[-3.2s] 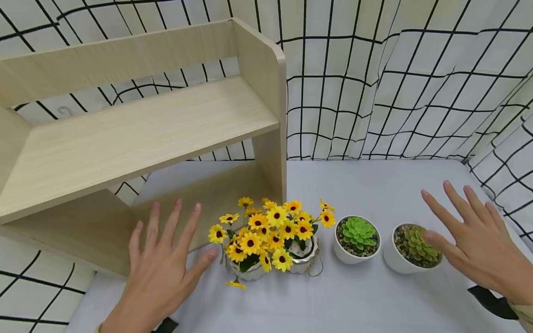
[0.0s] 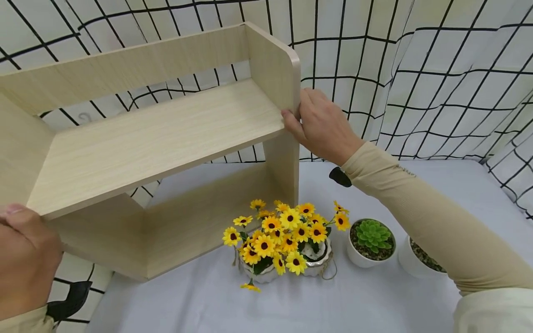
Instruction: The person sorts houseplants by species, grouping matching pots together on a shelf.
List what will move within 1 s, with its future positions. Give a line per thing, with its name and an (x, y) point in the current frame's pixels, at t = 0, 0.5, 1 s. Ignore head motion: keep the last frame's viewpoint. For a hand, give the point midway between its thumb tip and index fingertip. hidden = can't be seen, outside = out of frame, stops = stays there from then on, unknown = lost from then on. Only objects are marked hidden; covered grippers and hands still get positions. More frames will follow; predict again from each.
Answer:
light wooden shelf: (173, 155) (185, 154) (218, 148)
left hand: (9, 210) (2, 187) (44, 167)
right hand: (280, 112) (287, 112) (316, 113)

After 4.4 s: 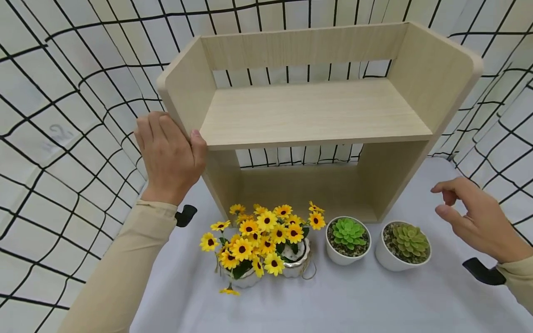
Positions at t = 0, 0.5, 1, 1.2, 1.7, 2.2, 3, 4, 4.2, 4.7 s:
olive-green succulent in white pot: (403, 246) (403, 246) (403, 246) (403, 246) (403, 245) (399, 244) (412, 228) (408, 188) (402, 177) (389, 139)
right hand: (416, 196) (398, 232) (390, 243) (393, 244) (395, 244) (390, 242) (402, 226) (398, 191) (394, 178) (380, 138)

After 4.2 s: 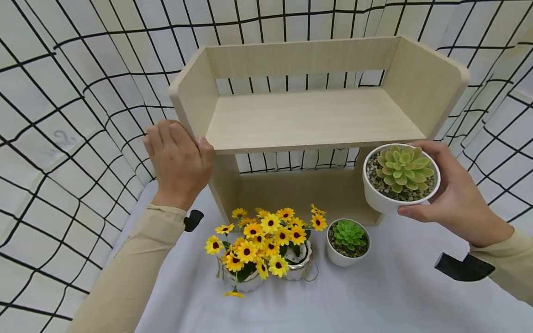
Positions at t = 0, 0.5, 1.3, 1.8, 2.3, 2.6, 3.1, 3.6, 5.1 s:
olive-green succulent in white pot: (400, 178) (387, 142) (324, 103) (294, 87) (277, 84) (273, 85) stops
right hand: (391, 179) (378, 141) (318, 102) (288, 85) (270, 80) (265, 81) (267, 83) (286, 83) (343, 192)

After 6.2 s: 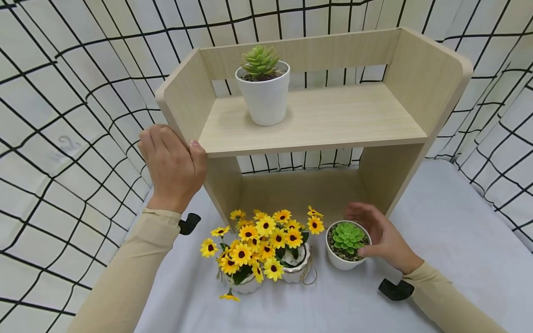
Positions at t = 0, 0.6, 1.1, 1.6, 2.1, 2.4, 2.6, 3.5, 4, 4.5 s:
bright green succulent in white pot: (347, 244) (347, 244) (347, 244) (348, 245) (347, 246) (346, 248) (345, 247) (351, 235) (352, 229) (351, 224)
right hand: (340, 227) (344, 236) (343, 240) (342, 241) (341, 243) (339, 245) (339, 244) (344, 231) (345, 226) (344, 220)

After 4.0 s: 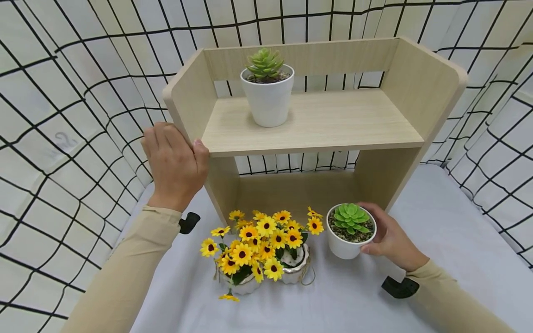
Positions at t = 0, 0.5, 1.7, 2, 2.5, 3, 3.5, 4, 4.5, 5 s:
bright green succulent in white pot: (350, 229) (350, 224) (378, 174) (385, 149) (374, 103) (354, 79) (342, 75) (333, 81) stops
right hand: (344, 227) (343, 220) (374, 166) (384, 143) (370, 92) (349, 72) (335, 67) (325, 74) (328, 79) (343, 86)

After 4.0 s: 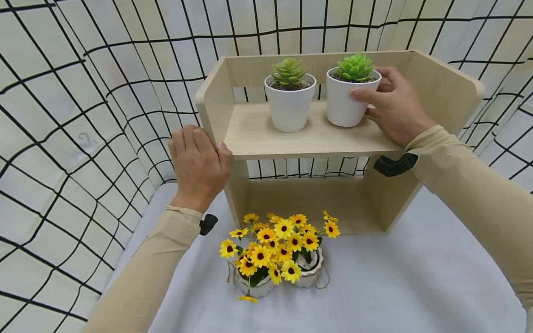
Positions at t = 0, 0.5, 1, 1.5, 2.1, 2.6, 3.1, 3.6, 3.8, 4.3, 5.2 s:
right hand: (344, 83) (347, 87) (363, 94) (349, 152) (342, 202) (339, 228) (318, 252) (301, 254) stops

